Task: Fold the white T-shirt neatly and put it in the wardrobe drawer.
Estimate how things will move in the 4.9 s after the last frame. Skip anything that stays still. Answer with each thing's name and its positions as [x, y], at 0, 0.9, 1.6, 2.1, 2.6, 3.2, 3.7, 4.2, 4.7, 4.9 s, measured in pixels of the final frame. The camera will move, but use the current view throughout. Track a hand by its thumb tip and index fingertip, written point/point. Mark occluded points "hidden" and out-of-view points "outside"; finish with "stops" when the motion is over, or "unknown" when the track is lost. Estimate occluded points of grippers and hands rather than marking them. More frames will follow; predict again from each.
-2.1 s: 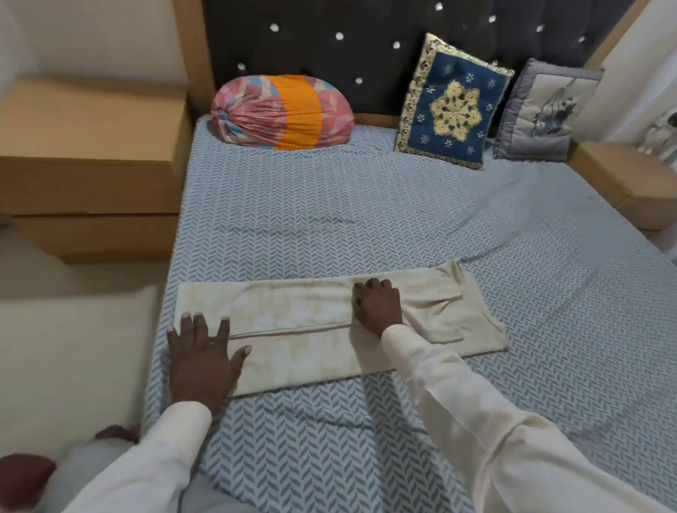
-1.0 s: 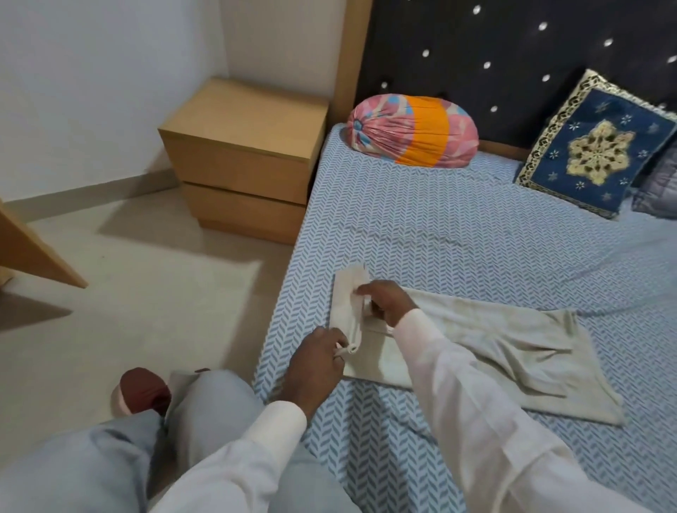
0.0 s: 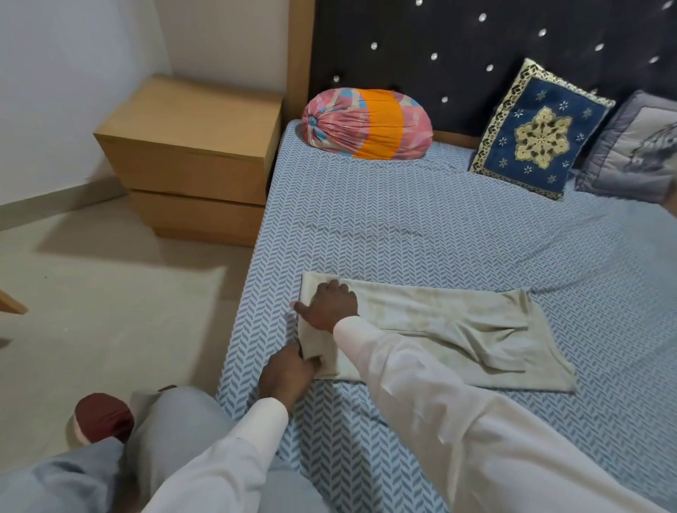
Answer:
white T-shirt: [439, 333] [392, 354] [422, 350] [426, 350] [421, 351] [401, 337] [334, 346] [340, 347] [384, 326] [386, 346]
left hand: [320, 354]/[306, 353] [277, 389]/[274, 379] [360, 398]/[364, 367] [375, 380]/[359, 367] [377, 387]/[357, 395] [322, 358]/[317, 356] [335, 392]/[339, 375] [395, 438]/[392, 402] [358, 372]/[358, 356] [309, 338]/[316, 327]
right hand: [296, 303]/[328, 285] [258, 315]/[270, 290] [475, 343]/[459, 310] [478, 370]/[493, 325] [461, 352]/[466, 331] [325, 303]/[343, 286] [367, 330]/[357, 331] [431, 339]/[404, 325] [437, 302]/[433, 290] [476, 311]/[470, 307]

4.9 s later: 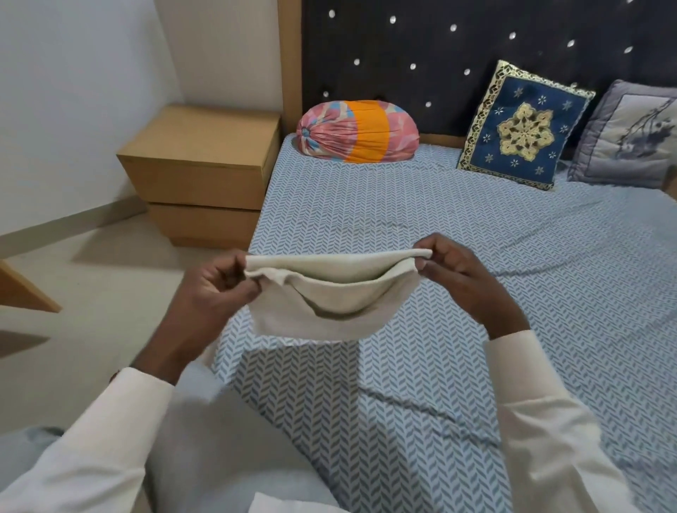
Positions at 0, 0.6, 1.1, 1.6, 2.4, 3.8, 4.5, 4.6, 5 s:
white T-shirt: [334, 294] [342, 344] stops
left hand: [266, 284]/[271, 276] [297, 331]/[277, 344] [292, 402]/[282, 393] [296, 361]/[283, 356] [295, 359]/[285, 356] [297, 361]/[285, 325] [297, 395]/[283, 348] [296, 398]/[282, 350] [300, 352]/[276, 316]
right hand: [415, 264]/[412, 264] [378, 318]/[393, 332] [377, 392]/[388, 392] [386, 301]/[387, 302] [389, 286]/[387, 287] [387, 290]/[389, 285] [370, 379]/[391, 368] [373, 401]/[385, 389] [375, 355]/[392, 357]

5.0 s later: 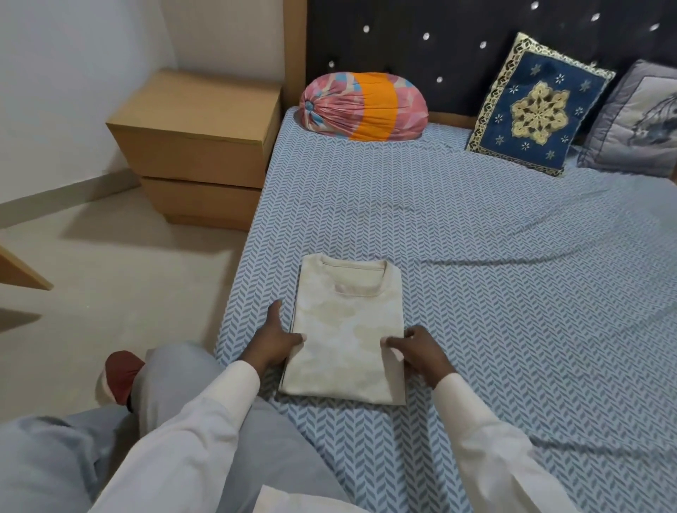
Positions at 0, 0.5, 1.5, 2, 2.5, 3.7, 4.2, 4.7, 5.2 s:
white T-shirt: [347, 331] [349, 315] [276, 283] outside hidden hidden hidden hidden hidden
left hand: [305, 335]/[280, 298] [312, 319]/[309, 278] [254, 282]/[265, 233] [15, 180]/[61, 106] outside unknown
right hand: [382, 340]/[399, 342] [378, 310]/[390, 276] [342, 285]/[339, 244] [181, 194]/[189, 139] outside unknown

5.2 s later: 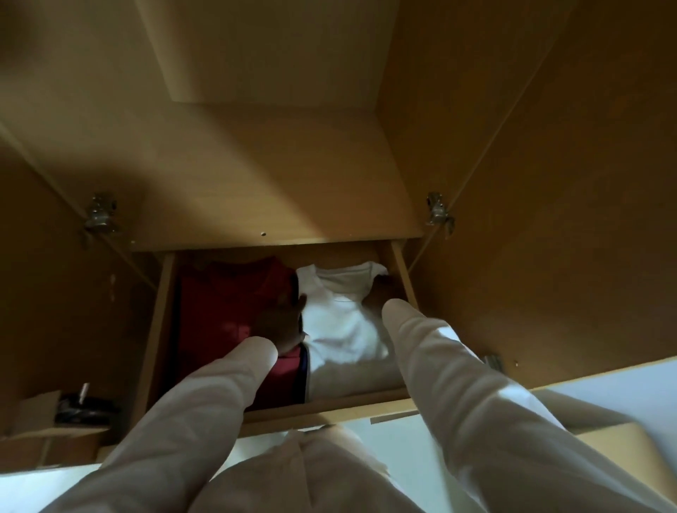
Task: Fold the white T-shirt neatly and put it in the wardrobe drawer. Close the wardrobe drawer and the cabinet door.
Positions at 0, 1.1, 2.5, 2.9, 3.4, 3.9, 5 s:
white T-shirt: [345, 328] [340, 312] [310, 301] [310, 301] [310, 301] [310, 301] hidden
wooden wardrobe drawer: [286, 338] [286, 338] [291, 342] [279, 332] [277, 329] [280, 295] [279, 253]
folded red shirt: [227, 312] [237, 326] [221, 316] [189, 303] [189, 303] [189, 303] hidden
left hand: [309, 334]/[305, 292] [271, 372]/[262, 334] [214, 376]/[216, 379] [221, 338]/[230, 341] [231, 382]/[241, 383] [225, 342]/[198, 322] [221, 255]/[221, 251]
right hand: [363, 294]/[375, 285] [323, 361]/[329, 305] [238, 352]/[241, 308] [329, 311]/[329, 302] [369, 359]/[369, 370] [354, 319]/[361, 307] [343, 240]/[341, 238]

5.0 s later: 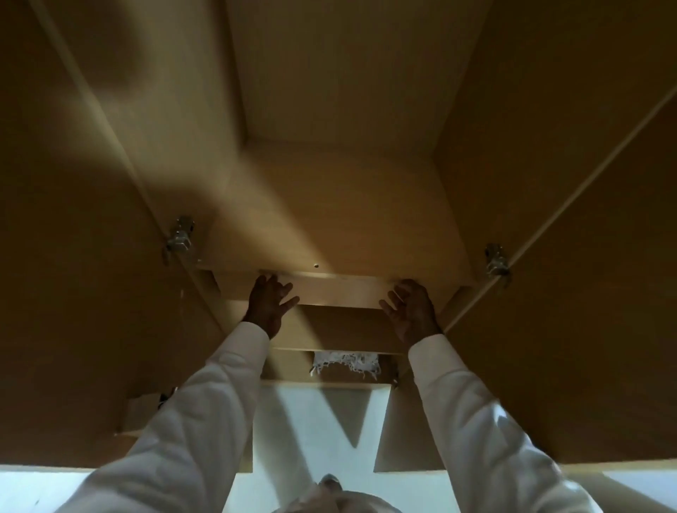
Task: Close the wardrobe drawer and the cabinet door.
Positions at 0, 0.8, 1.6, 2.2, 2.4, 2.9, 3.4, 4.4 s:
wooden wardrobe drawer: [338, 290] [175, 508] [175, 508] [175, 508] [175, 508] [175, 508] [175, 508] hidden
wooden wardrobe door with keyhole and sticker: [592, 317] [592, 317] [569, 287] [507, 228] [508, 210] [498, 216] [368, 329] [368, 329]
plain wooden wardrobe door with handle: [74, 286] [74, 286] [74, 286] [74, 286] [74, 286] [74, 286] [74, 286] [211, 176]
left hand: [278, 282]/[277, 278] [449, 455]/[456, 452] [497, 410]/[472, 347] [365, 270]/[365, 244] [368, 242]/[361, 215] [344, 303]/[351, 277] outside [259, 344]/[275, 341]
right hand: [396, 281]/[393, 278] [549, 510]/[558, 506] [508, 405]/[484, 391] [390, 274]/[391, 281] [380, 244]/[379, 249] [367, 295]/[367, 277] [139, 502]/[139, 487] [294, 354]/[296, 335]

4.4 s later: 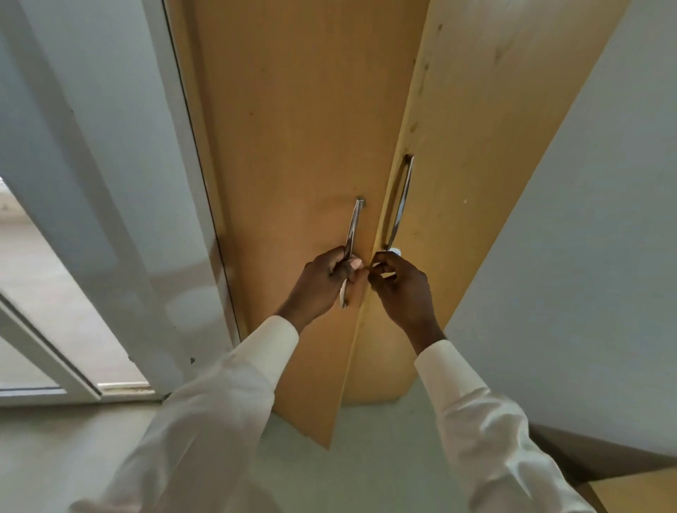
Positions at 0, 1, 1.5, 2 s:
wooden wardrobe door with keyhole and sticker: [476, 180] [491, 180] [484, 174] [479, 181]
plain wooden wardrobe door with handle: [301, 185] [297, 178] [287, 173] [283, 176]
left hand: [357, 262]/[361, 265] [376, 226]/[379, 232] [376, 207]/[374, 212] [377, 206]/[370, 225]
right hand: [371, 275]/[370, 264] [408, 222]/[411, 231] [397, 208]/[397, 209] [400, 217]/[397, 215]

